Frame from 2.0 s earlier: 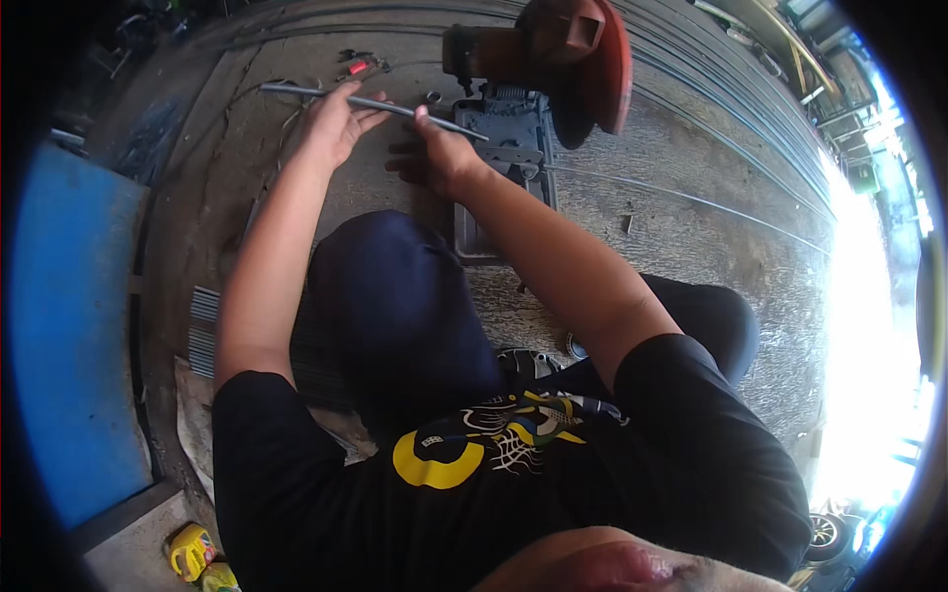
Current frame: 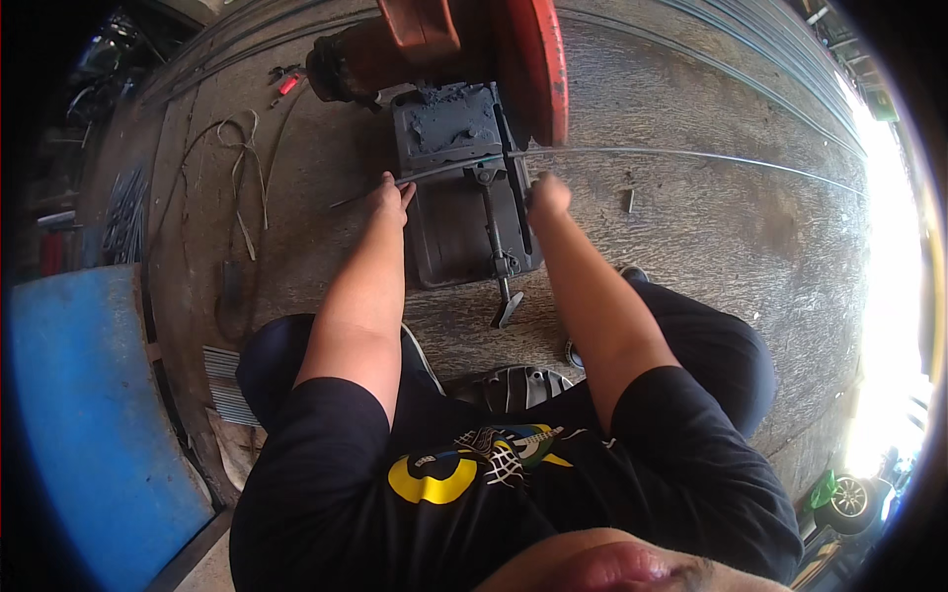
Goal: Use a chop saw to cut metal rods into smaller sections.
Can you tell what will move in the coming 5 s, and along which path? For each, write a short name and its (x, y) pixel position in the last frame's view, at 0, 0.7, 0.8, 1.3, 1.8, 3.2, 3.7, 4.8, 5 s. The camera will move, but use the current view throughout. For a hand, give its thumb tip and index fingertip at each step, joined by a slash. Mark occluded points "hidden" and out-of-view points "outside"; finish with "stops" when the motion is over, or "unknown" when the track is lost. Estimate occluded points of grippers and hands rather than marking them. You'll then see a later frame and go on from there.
short metal rod: (418, 176) (425, 185) (426, 186) (427, 184) (428, 185) (432, 184) (438, 184) (441, 174) (442, 175)
long thin metal rod: (704, 155) (678, 153) (679, 153) (676, 158) (668, 153) (663, 154) (679, 154) stops
left hand: (386, 172)/(395, 177) (402, 181)/(408, 190) (403, 180)/(409, 191) (406, 178)/(410, 193) (406, 178)/(409, 195) (396, 199)/(397, 201) (392, 197)/(394, 195) (382, 186)/(385, 182) (377, 186)/(381, 182)
right hand: (526, 180)/(525, 183) (584, 144)/(580, 149) (584, 149)/(580, 151) (583, 164)/(579, 161) (550, 178)/(550, 170) (621, 136)/(608, 130) (580, 137)/(571, 137) (566, 148)/(566, 146) (563, 165)/(563, 158)

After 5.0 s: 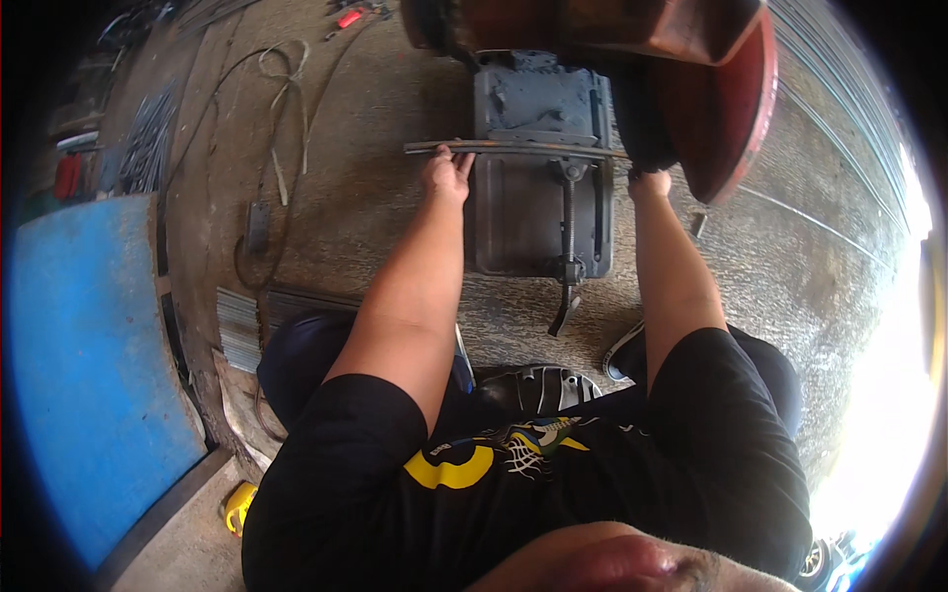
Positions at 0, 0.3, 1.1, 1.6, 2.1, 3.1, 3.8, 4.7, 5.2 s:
long thin metal rod: (749, 191) (745, 191) (744, 186) (733, 185) (739, 187) (750, 192) (732, 184) (795, 243) (795, 243)
red chop saw: (575, 65) (575, 65) (575, 65) (575, 65) (575, 65) (575, 65) (575, 65) (581, 67) (569, 118)
left hand: (438, 145)/(443, 142) (428, 141)/(436, 141) (423, 145)/(428, 144) (416, 146)/(422, 144) (420, 144)/(427, 144) (430, 143)/(433, 143) (417, 144)/(428, 145) (460, 149)/(436, 143) (459, 133)/(434, 132)
right hand: (636, 164)/(637, 157) (657, 154)/(650, 141) (686, 156)/(675, 150) (681, 154)/(677, 156) (663, 165)/(665, 165) (671, 173)/(674, 171) (664, 148)/(665, 151) (687, 23)/outside (668, 188)/(732, 146)

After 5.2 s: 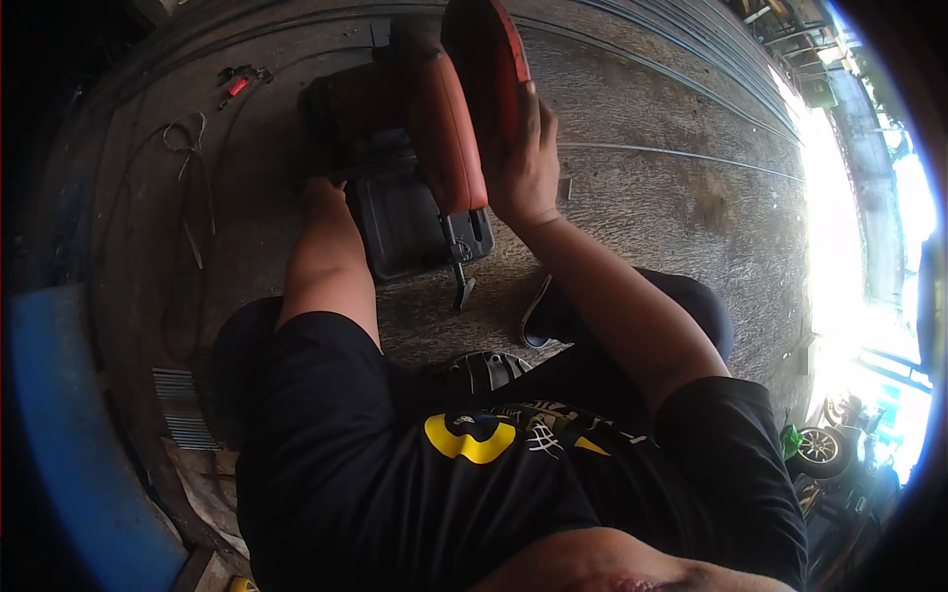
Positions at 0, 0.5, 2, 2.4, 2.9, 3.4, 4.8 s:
red chop saw: (424, 126) (423, 155) stops
left hand: (340, 173)/(319, 178) (334, 183)/(317, 191) (333, 180)/(318, 190) (333, 178)/(320, 189) (332, 176)/(320, 186) (331, 169)/(321, 181) (311, 164)/(320, 170)
right hand: (498, 136)/(532, 84) (495, 191)/(523, 147) (491, 193)/(519, 152) (491, 195)/(512, 152) (490, 196)/(516, 151) stops

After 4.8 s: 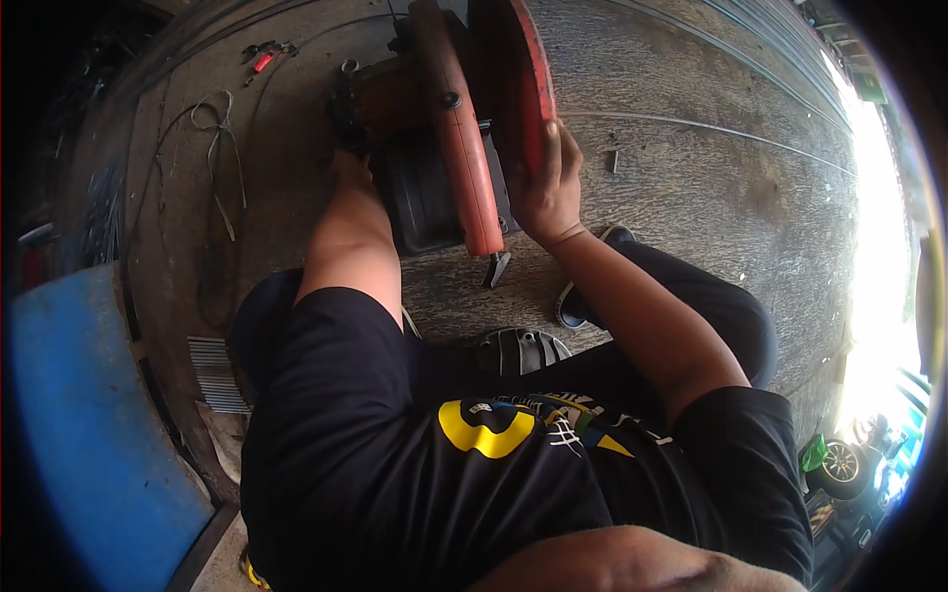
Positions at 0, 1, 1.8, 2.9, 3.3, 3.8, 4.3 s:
short metal rod: hidden hidden hidden hidden hidden (348, 173) (332, 201)
left hand: (342, 133)/(353, 139) (344, 136)/(357, 141) (345, 136)/(360, 139) (370, 143)/(363, 136) (353, 142)/(354, 143) (312, 173)/(321, 169) (295, 195)/(305, 192)
right hand: (526, 165)/(551, 121) (525, 182)/(547, 145) (529, 182)/(550, 146) (529, 183)/(552, 143) (522, 175)/(555, 142) (527, 167)/(557, 125) (330, 245)/(325, 226)

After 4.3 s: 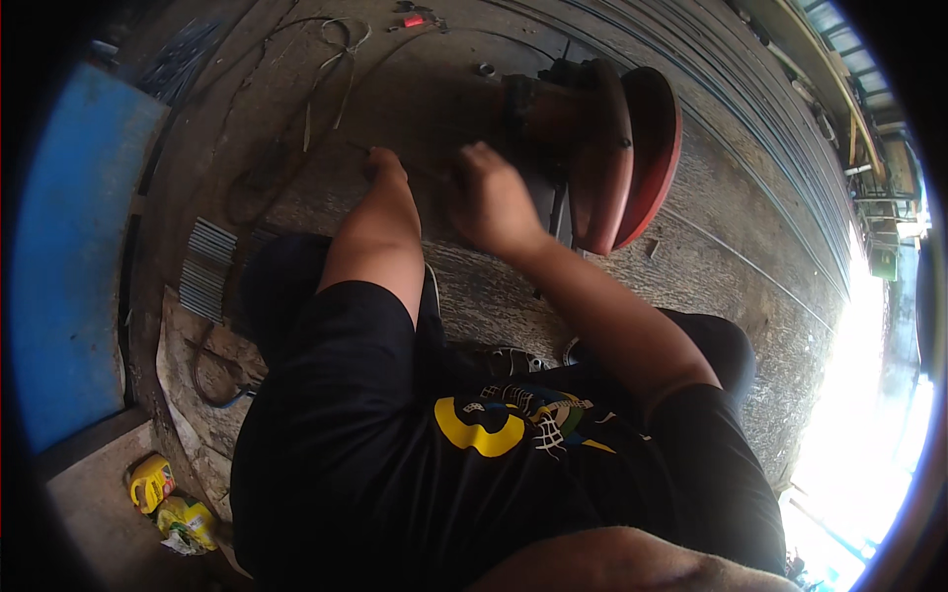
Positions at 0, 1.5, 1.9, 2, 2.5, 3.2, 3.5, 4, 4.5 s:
short metal rod: (415, 169) (393, 198) stops
red chop saw: (592, 151) (574, 155) (557, 144) stops
left hand: (380, 146)/(387, 150) (492, 215)/(494, 225) (513, 235)/(520, 243) (516, 243)/(517, 254) (558, 258)/(538, 262) (544, 268)/(522, 257) (548, 269)/(520, 257) (527, 265)/(520, 260) (524, 262)/(516, 265)
right hand: (459, 186)/(463, 169) (537, 288)/(533, 281) (539, 267)/(538, 261) (542, 267)/(541, 262) (533, 277)/(536, 278) (555, 267)/(557, 269) (558, 267)/(559, 271) (544, 276)/(547, 276) (526, 272)/(541, 272)

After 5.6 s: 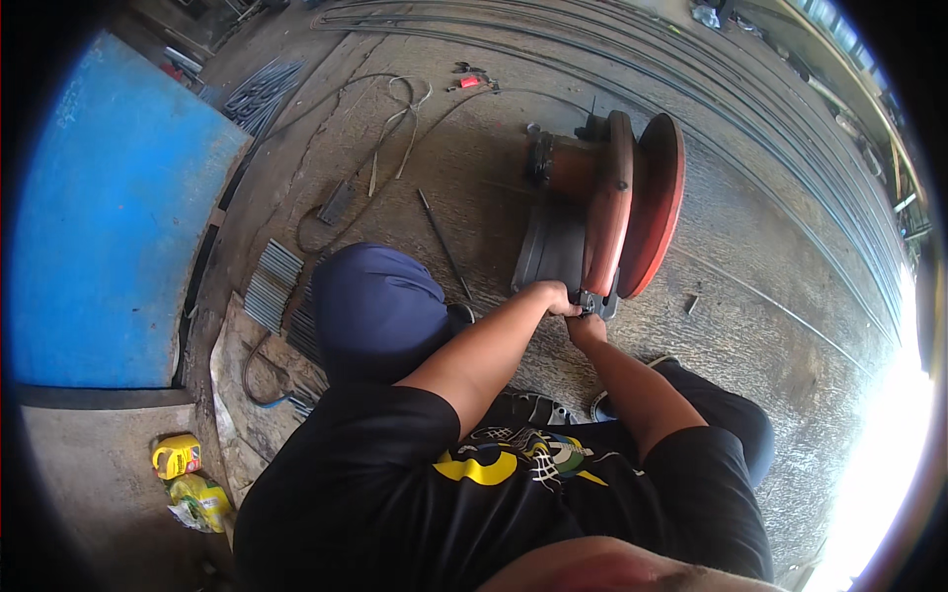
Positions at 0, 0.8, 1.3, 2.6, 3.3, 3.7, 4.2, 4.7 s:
left hand: (580, 315)/(556, 311) (580, 318)/(566, 322) (583, 315)/(574, 325) (572, 325)/(574, 324) (571, 325)/(569, 326) (573, 324)/(571, 325) (577, 322)/(574, 323) (580, 322)/(579, 317)
right hand: (566, 308)/(579, 321) (560, 317)/(572, 325) (560, 320)/(568, 325) (563, 320)/(570, 332) (561, 316)/(568, 327) (563, 320)/(572, 333) (565, 324)/(574, 318) (571, 328)/(574, 318)

